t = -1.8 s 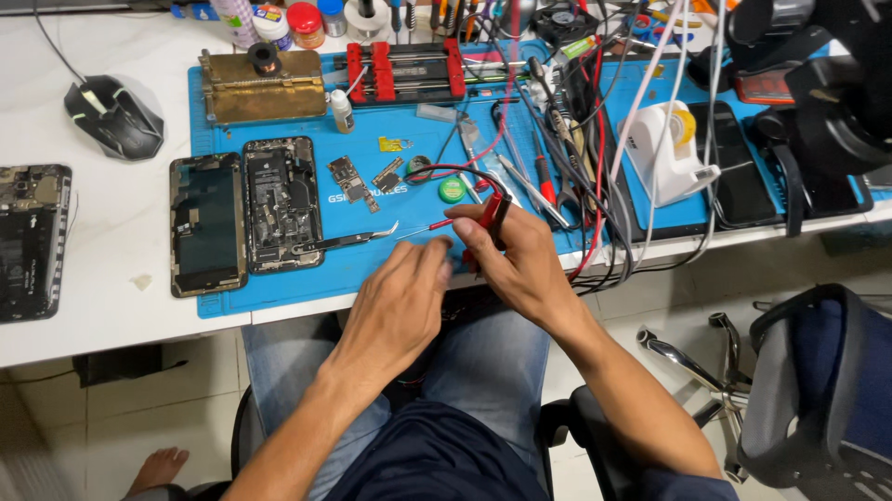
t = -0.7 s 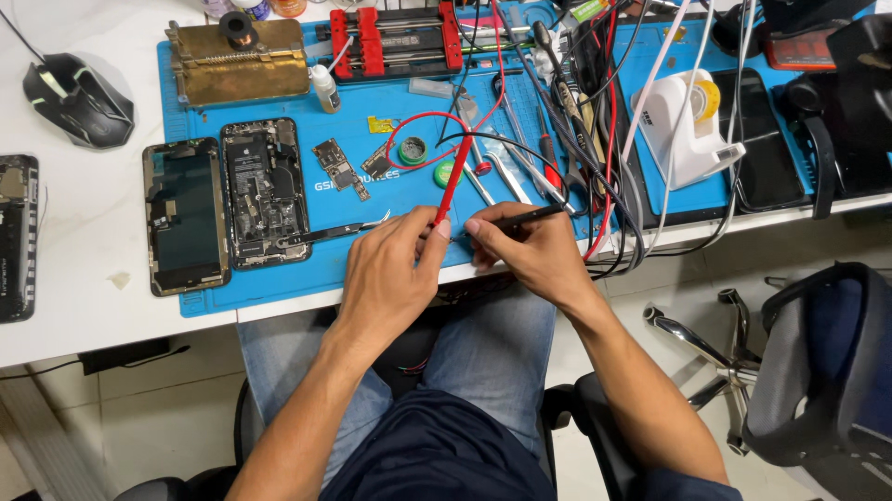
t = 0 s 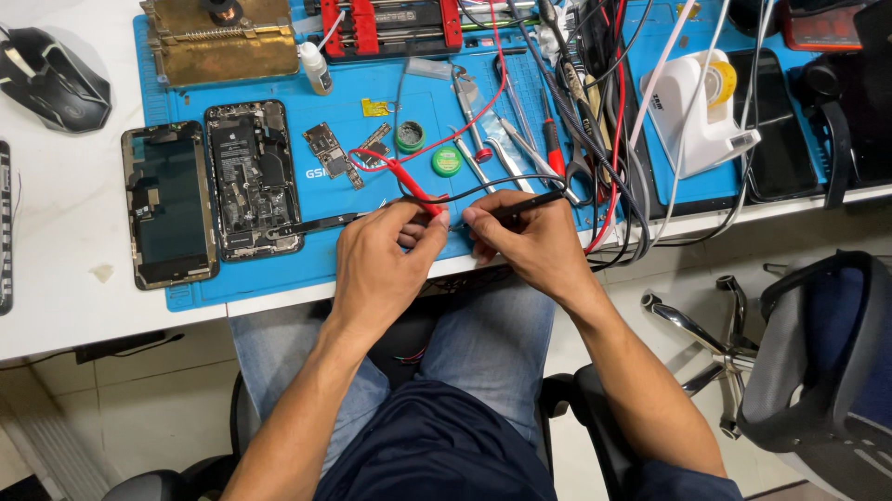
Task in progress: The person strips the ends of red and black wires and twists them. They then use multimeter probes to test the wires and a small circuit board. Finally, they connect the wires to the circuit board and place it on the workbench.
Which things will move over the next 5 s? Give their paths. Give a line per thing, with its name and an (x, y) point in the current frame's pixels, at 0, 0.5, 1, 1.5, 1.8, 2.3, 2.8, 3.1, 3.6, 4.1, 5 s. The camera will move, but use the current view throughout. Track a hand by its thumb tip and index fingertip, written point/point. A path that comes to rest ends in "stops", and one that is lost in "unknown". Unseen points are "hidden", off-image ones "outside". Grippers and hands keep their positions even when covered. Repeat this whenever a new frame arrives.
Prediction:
red multimeter probe: (415, 189) (418, 189) (419, 189) (419, 189) (420, 194) (419, 195) (427, 199) (430, 201) (419, 216) stops

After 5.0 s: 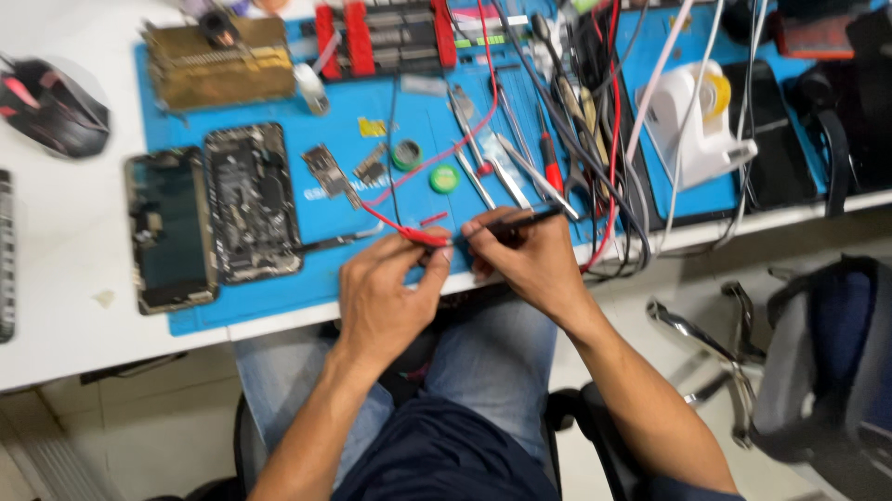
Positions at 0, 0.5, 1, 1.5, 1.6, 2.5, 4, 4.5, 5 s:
red multimeter probe: (424, 238) (435, 247) (432, 238) (425, 234) (425, 234) (425, 237) hidden hidden (396, 230)
right hand: (463, 232)/(468, 256) (466, 238)/(467, 240) (469, 230)/(466, 238) (470, 234)/(467, 241) (470, 233)/(466, 239) (468, 234)/(467, 240) (489, 235)/(481, 237) stops

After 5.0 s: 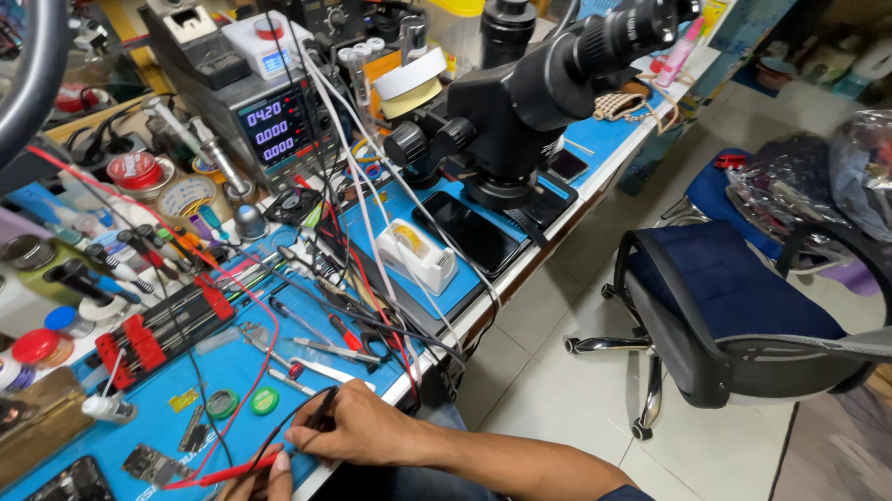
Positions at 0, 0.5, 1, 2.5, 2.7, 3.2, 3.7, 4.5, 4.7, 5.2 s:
red multimeter probe: (240, 469) (243, 458) (243, 460) (449, 313) (558, 321) hidden hidden hidden hidden hidden
black multimeter probe: (319, 412) (315, 407) (318, 402) (475, 330) (576, 316) hidden hidden hidden hidden hidden
thin red and black wires with connector: hidden hidden hidden hidden hidden (251, 484) outside outside outside outside
left hand: (282, 460)/(280, 449) (281, 453)/(272, 454) (278, 456)/(276, 449) (280, 467)/(279, 453) (270, 470)/(266, 449) (242, 491)/(219, 474) outside outside outside outside/(130, 468)
right hand: (291, 434)/(295, 437) (283, 428)/(296, 438) (284, 432)/(294, 442) (433, 323)/(410, 353) (555, 312)/(546, 328) (322, 492)/(311, 476) outside outside outside outside

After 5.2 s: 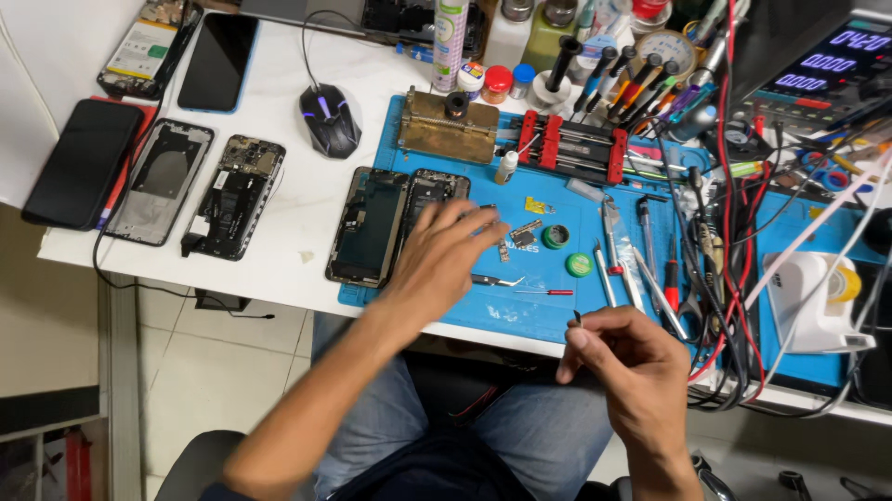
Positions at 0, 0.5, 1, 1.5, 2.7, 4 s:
small dark circuit board: (524, 234) (526, 229) (490, 273) (464, 356) (522, 477) (518, 466)
thin red and black wires with connector: (576, 320) (591, 341) (559, 339) (499, 362) hidden hidden
left hand: (451, 258)/(503, 228) (521, 242)/(512, 225) (504, 283)/(488, 268) (471, 367)/(456, 341) (512, 500)/(503, 469) (506, 481)/(500, 463)
right hand: (573, 334)/(576, 333) (597, 349)/(589, 344) (561, 348)/(557, 333) (503, 378)/(502, 368) (548, 459)/(540, 446) (540, 463)/(536, 447)

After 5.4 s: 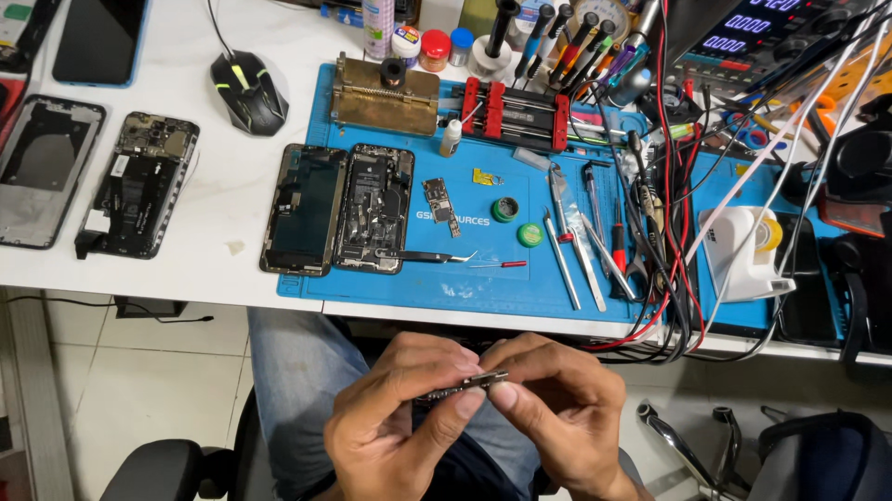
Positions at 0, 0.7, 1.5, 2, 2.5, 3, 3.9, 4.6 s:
small dark circuit board: (464, 385) (463, 363) (474, 356) (405, 314) (326, 341) (318, 352) (351, 368) (422, 397)
thin red and black wires with connector: (499, 376) (495, 353) (497, 344) (455, 371) (435, 385) (422, 393) (412, 372) (455, 388)
left hand: (479, 393)/(470, 372) (475, 366)/(470, 354) (475, 362)/(474, 355) (410, 329)/(403, 312) (339, 350)/(315, 358) (327, 364)/(300, 370) (358, 377)/(340, 364) (431, 413)/(405, 402)
right hand: (496, 390)/(495, 383) (495, 371)/(494, 350) (498, 371)/(498, 359) (574, 313)/(571, 338) (431, 392)/(431, 391) (448, 354)/(444, 355) (419, 379)/(424, 376) (458, 409)/(466, 400)

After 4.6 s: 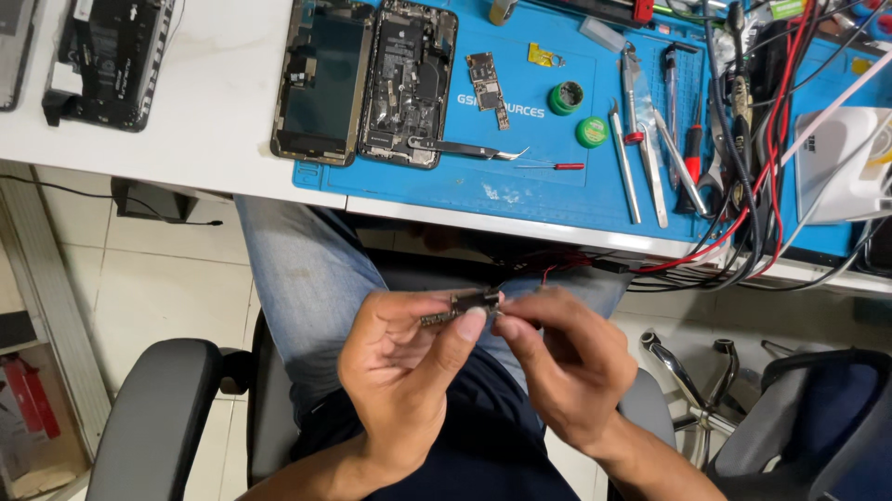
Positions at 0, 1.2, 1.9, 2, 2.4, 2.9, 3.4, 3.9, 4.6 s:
small dark circuit board: (463, 306) (489, 389) (489, 386) (489, 387) (496, 390) (508, 404) (517, 413) (500, 402) (506, 419)
thin red and black wires with connector: (499, 299) (557, 325) (543, 318) (543, 319) (543, 315) (544, 317) (542, 323) (529, 318) (526, 320)
left hand: (474, 324)/(444, 311) (488, 394)/(452, 376) (495, 396)/(457, 384) (495, 397)/(457, 383) (503, 402)/(462, 386) (497, 419)/(474, 398) (506, 418)/(489, 410) (486, 417)/(463, 394) (480, 439)/(468, 418)
right hand: (502, 322)/(510, 313) (520, 400)/(533, 392) (528, 401)/(527, 379) (532, 400)/(532, 383) (532, 394)/(528, 377) (534, 401)/(531, 379) (540, 402)/(527, 389) (530, 399)/(517, 382) (540, 407)/(527, 389)

